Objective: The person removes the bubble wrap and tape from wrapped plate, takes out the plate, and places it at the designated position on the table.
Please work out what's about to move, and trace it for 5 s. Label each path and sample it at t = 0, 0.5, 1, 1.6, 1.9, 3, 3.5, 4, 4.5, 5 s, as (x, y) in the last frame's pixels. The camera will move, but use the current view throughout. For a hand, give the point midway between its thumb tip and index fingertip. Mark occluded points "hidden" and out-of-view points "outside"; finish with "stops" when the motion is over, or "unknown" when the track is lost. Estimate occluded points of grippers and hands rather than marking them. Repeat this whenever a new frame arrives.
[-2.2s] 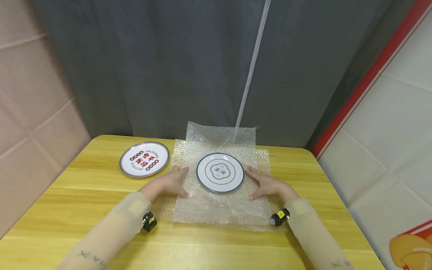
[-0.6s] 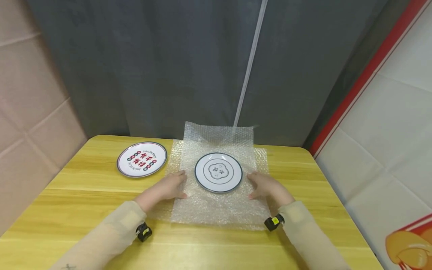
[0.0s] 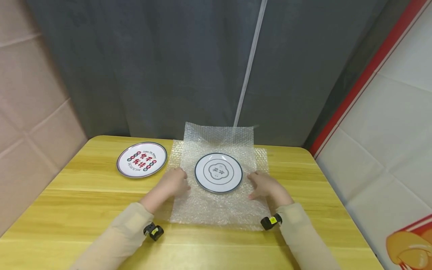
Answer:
white plate with blue rim and flower outline: (218, 173) (218, 173) (218, 173) (218, 172) (218, 173) (218, 172) (217, 172) (214, 168) (208, 167) (202, 164)
left hand: (186, 186) (193, 173) (195, 173) (197, 174) (198, 174) (198, 174) (196, 174) (192, 171) (185, 169) (177, 166)

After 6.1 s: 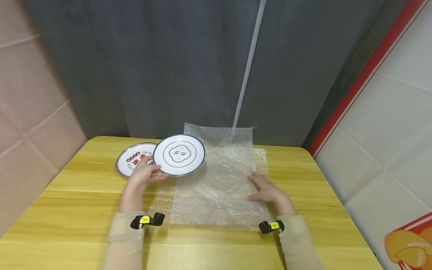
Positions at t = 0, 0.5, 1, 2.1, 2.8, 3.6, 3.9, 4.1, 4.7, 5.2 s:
white plate with blue rim and flower outline: (179, 155) (168, 152) (157, 152) (141, 155) (139, 158) stops
left hand: (154, 162) (142, 161) (132, 163) (119, 169) stops

